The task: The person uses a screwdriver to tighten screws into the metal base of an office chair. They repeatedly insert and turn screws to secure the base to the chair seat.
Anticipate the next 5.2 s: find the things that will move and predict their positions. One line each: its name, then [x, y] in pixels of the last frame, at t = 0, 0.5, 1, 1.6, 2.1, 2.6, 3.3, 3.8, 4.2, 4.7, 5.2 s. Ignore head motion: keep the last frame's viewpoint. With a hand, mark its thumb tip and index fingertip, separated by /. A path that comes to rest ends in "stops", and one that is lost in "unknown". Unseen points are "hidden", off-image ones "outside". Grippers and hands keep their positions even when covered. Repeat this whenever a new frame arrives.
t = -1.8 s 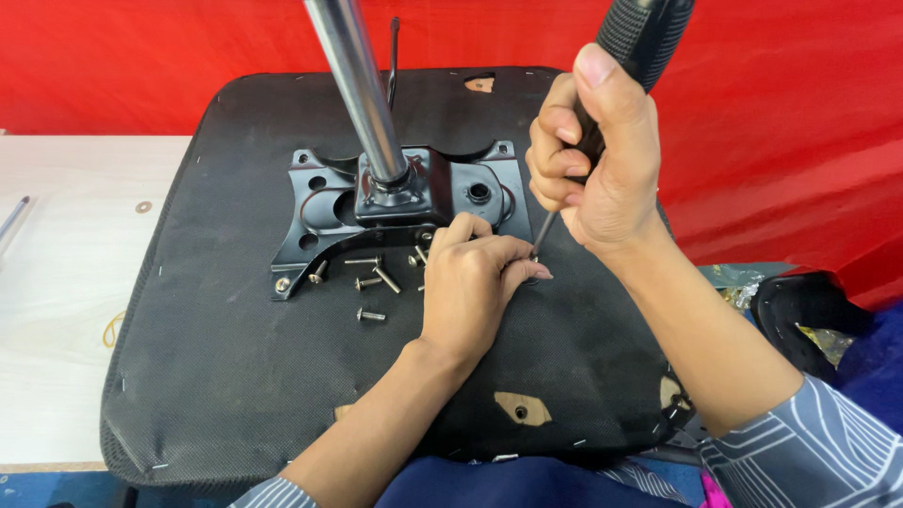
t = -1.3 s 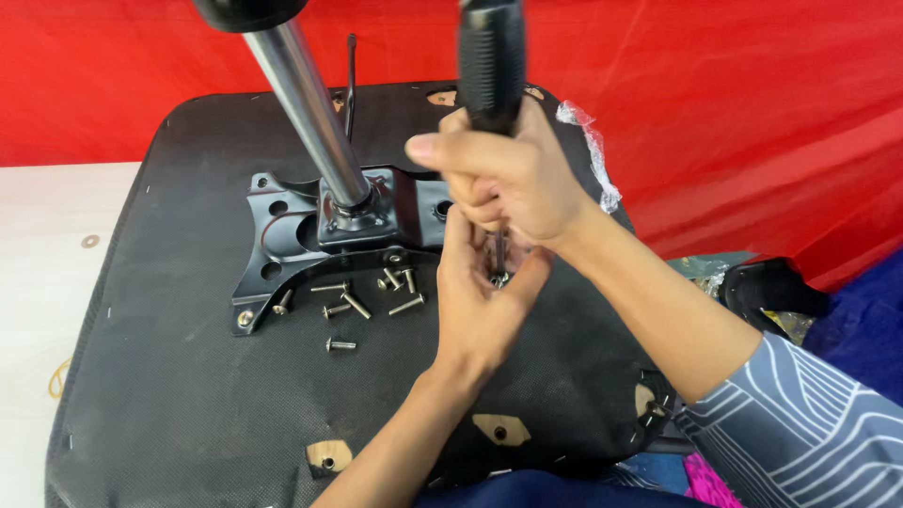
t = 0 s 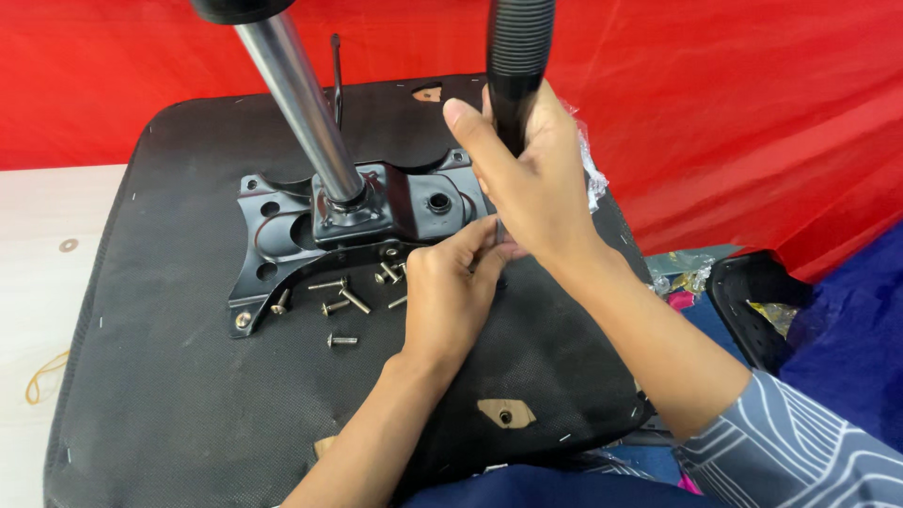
black-handled screwdriver: [511, 116] [491, 122] [475, 133] [494, 123] [463, 139] [479, 138] [506, 131] [471, 136] [475, 132] [508, 121] [496, 145]
left hand: [507, 245]/[509, 213] [513, 249]/[500, 212] [495, 251]/[496, 237] [501, 250]/[500, 234] [510, 256]/[492, 235] [499, 252]/[504, 231] [510, 253]/[495, 240] [498, 250]/[500, 235] [501, 250]/[495, 232] [500, 247]/[500, 226] [514, 256]/[497, 242]
right hand: [456, 113]/[493, 134] [461, 179]/[500, 142] [482, 198]/[462, 126] [478, 171]/[464, 120] [459, 195]/[447, 159] [467, 193]/[447, 149] [463, 184]/[483, 145] [465, 193]/[450, 140] [467, 191]/[455, 139] [486, 178]/[495, 92] [470, 209]/[475, 166]

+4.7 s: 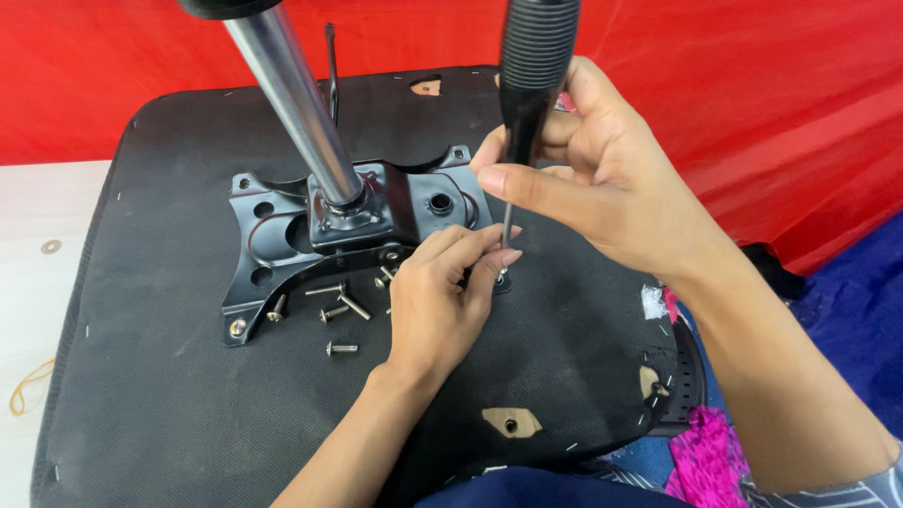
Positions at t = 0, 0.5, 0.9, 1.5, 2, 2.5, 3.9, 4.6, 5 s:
black-handled screwdriver: [525, 120] [511, 145] [511, 123] [520, 125] [513, 121] [477, 149] [508, 146] [527, 149] [552, 144]
left hand: [510, 250]/[511, 228] [524, 259]/[507, 245] [513, 257]/[513, 237] [501, 253]/[514, 233] [502, 258]/[509, 235] [505, 265]/[499, 252] [494, 262]/[501, 245] [499, 263]/[512, 247] [510, 263]/[509, 248]
right hand: [501, 180]/[512, 89] [482, 212]/[488, 166] [494, 172]/[484, 107] [498, 195]/[484, 120] [485, 174]/[480, 102] [453, 217]/[443, 129] [467, 192]/[478, 124] [502, 195]/[497, 139] [517, 197]/[518, 154]

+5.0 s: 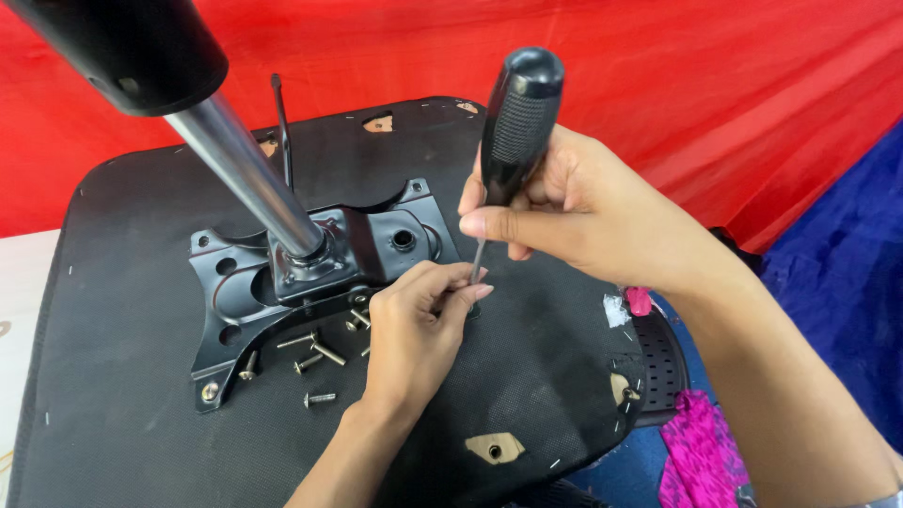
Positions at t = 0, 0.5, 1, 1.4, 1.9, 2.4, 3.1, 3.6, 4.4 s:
black-handled screwdriver: [504, 175] [447, 186] [469, 167] [494, 174] [442, 196] [461, 194] [465, 183] [450, 195] [441, 200]
left hand: [482, 286]/[479, 271] [487, 284]/[476, 273] [476, 288]/[487, 260] [478, 290]/[470, 247] [484, 292]/[465, 271] [480, 292]/[477, 275] [473, 287]/[479, 261] [464, 281]/[475, 270] [462, 280]/[472, 275]
right hand: [476, 229]/[472, 187] [449, 247]/[433, 206] [463, 230]/[443, 181] [449, 238]/[449, 195] [445, 255]/[454, 219] [460, 252]/[451, 205] [462, 239]/[430, 174] [431, 246]/[420, 216] [448, 250]/[405, 170]

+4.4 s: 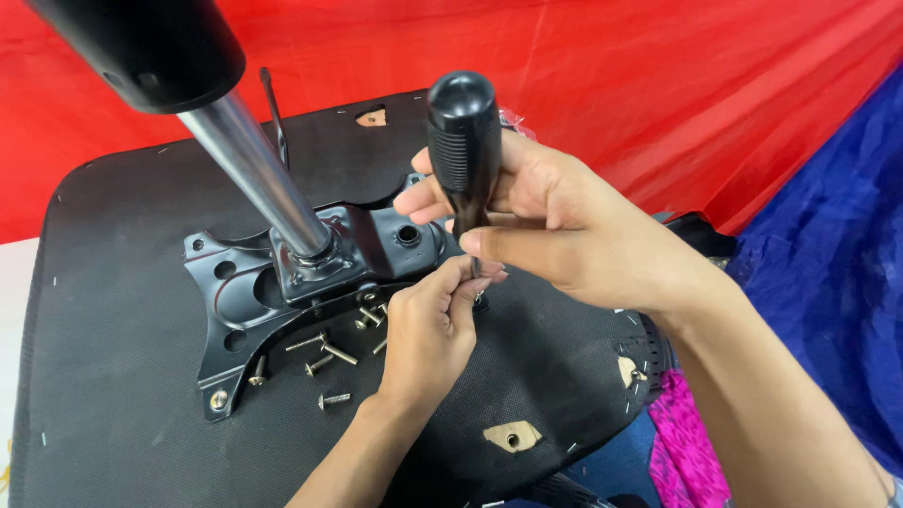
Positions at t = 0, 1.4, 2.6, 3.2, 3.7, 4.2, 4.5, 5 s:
black-handled screwdriver: [468, 195] [479, 181] [475, 168] [449, 157] [433, 164] [432, 176] [466, 162] [493, 140]
left hand: [476, 276]/[486, 270] [491, 276]/[478, 262] [478, 273]/[492, 254] [485, 277]/[490, 256] [489, 286]/[486, 258] [500, 300]/[514, 275] [497, 296]/[473, 277] [484, 297]/[485, 269]
right hand: [478, 245]/[429, 165] [450, 243]/[479, 145] [484, 231]/[464, 167] [476, 204]/[468, 126] [449, 226]/[427, 167] [398, 210]/[395, 214] [412, 180]/[416, 191] [457, 179]/[452, 125]

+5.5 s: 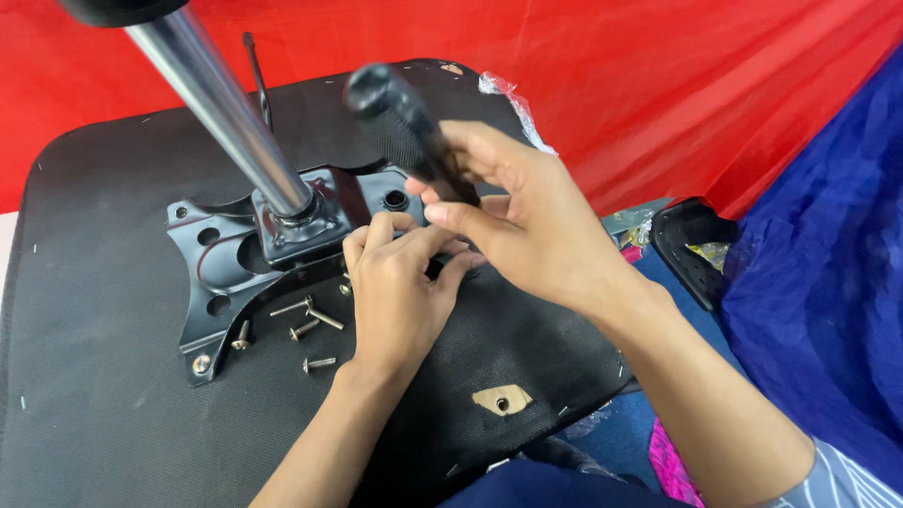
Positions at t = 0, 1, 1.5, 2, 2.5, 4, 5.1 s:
black-handled screwdriver: [427, 164] [477, 136] [473, 153] [465, 160] [469, 142] [453, 130] [429, 151]
left hand: [475, 261]/[458, 247] [466, 261]/[461, 224] [468, 262]/[457, 246] [468, 261]/[448, 256] [471, 269]/[452, 248] [456, 263]/[453, 233] [471, 256]/[444, 226]
right hand: [443, 211]/[426, 143] [452, 186]/[461, 127] [439, 199]/[446, 122] [435, 205]/[445, 136] [433, 193]/[447, 116] [435, 178]/[427, 114] [416, 211]/[409, 128]

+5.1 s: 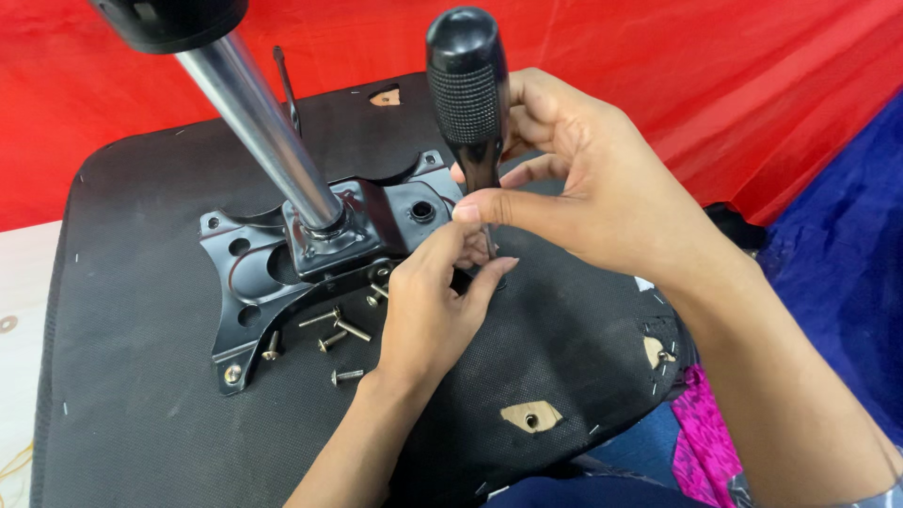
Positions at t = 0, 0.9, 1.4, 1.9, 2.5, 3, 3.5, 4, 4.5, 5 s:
black-handled screwdriver: [477, 155] [475, 141] [475, 124] [490, 127] [532, 116] [523, 130] [502, 145] [509, 139] [520, 136] [527, 119]
silver screw: hidden hidden [493, 272] [499, 272] [505, 269] [522, 270] [526, 274] [530, 274] stops
left hand: [510, 261]/[483, 230] [508, 263]/[492, 232] [494, 242]/[502, 213] [500, 244]/[496, 234] [510, 240]/[514, 224] [520, 238]/[519, 223] [514, 241]/[501, 216] [512, 257]/[513, 239] [508, 252]/[515, 230] [519, 245]/[507, 230]
right hand: [463, 216]/[457, 131] [454, 211]/[455, 86] [490, 178]/[473, 93] [464, 193]/[479, 133] [480, 172]/[510, 112] [501, 200]/[506, 118] [501, 201]/[493, 147] [507, 200]/[495, 106] [494, 190]/[485, 135] [486, 187]/[518, 125]

